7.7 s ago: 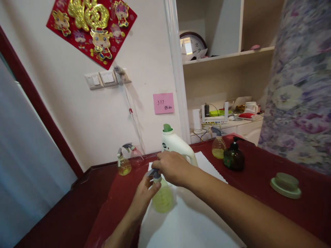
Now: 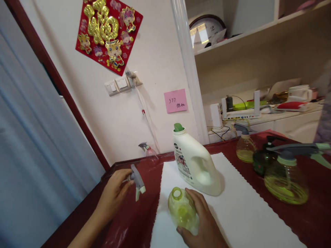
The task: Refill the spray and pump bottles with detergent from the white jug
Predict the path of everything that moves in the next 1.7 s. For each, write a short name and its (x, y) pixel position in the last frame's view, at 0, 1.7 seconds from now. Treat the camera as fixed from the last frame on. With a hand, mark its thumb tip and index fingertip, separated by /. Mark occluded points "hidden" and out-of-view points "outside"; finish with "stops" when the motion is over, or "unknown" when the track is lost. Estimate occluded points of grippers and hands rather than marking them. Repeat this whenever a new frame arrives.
translucent yellow spray bottle: (183, 209) (175, 197)
grey and green trigger spray head: (137, 180) (135, 199)
left hand: (133, 179)/(135, 173) (181, 208)/(172, 183)
right hand: (185, 227)/(186, 190) (196, 156)/(201, 151)

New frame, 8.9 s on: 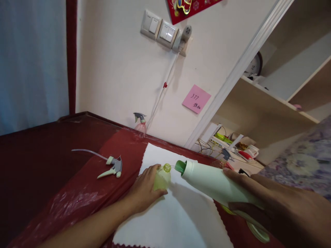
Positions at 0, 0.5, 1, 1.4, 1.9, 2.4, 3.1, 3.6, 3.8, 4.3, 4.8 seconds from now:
white detergent jug with green spout: hidden hidden (219, 186) (217, 187) (216, 201) (197, 160) (186, 155) stops
grey and green trigger spray head: (115, 166) (115, 166) (115, 166) (115, 166) (115, 166) (115, 166) (115, 166) (115, 166) (116, 164) (115, 162) (134, 126)
left hand: (163, 190)/(161, 166) (163, 190)/(161, 166) (163, 190)/(161, 166) (164, 190)/(161, 166) (163, 190)/(160, 167) (161, 187)/(157, 165) (161, 184)/(155, 162) (135, 163)/(138, 153) (113, 165)/(120, 157) (109, 169)/(114, 165) (125, 133)/(120, 126)

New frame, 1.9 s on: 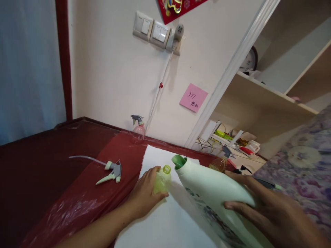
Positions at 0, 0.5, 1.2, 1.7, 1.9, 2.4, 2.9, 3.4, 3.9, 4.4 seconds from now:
white detergent jug with green spout: (217, 201) (198, 159) (194, 154) stops
grey and green trigger spray head: (114, 171) (114, 171) (114, 171) (114, 171) (115, 168) (114, 167) (129, 129) (165, 128) (177, 157) (173, 157)
left hand: (164, 192)/(160, 168) (162, 189)/(157, 167) (161, 186)/(155, 164) (134, 166)/(137, 156) (112, 170)/(119, 160) (108, 174)/(113, 169) (119, 137)/(115, 130) (164, 145)/(155, 134) (180, 168)/(169, 158) (177, 170)/(166, 157)
right hand: (226, 198)/(223, 175) (211, 151)/(216, 143) (177, 171)/(185, 156) (159, 183)/(164, 164) (159, 182)/(164, 163) (160, 183)/(165, 163) (160, 183)/(165, 163) (159, 184)/(164, 163) (159, 184)/(165, 163) (161, 182)/(169, 160)

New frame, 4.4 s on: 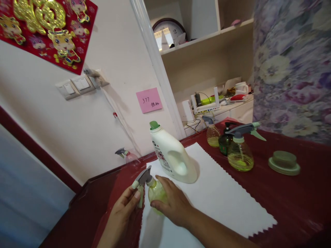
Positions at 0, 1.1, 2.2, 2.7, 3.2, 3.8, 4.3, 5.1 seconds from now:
translucent yellow spray bottle: (157, 196) (157, 197) (158, 194) (161, 198) (160, 201) stops
left hand: (146, 190)/(143, 180) (151, 182)/(150, 178) (156, 182)/(152, 177) (153, 182)/(152, 175) (155, 182)/(149, 178) (156, 181)/(151, 177) stops
right hand: (153, 203)/(156, 175) (153, 189)/(150, 175) (154, 201)/(155, 177) (148, 178)/(142, 178) (144, 179)/(149, 175) (143, 183)/(149, 177) (144, 182)/(150, 176) (145, 181)/(150, 175)

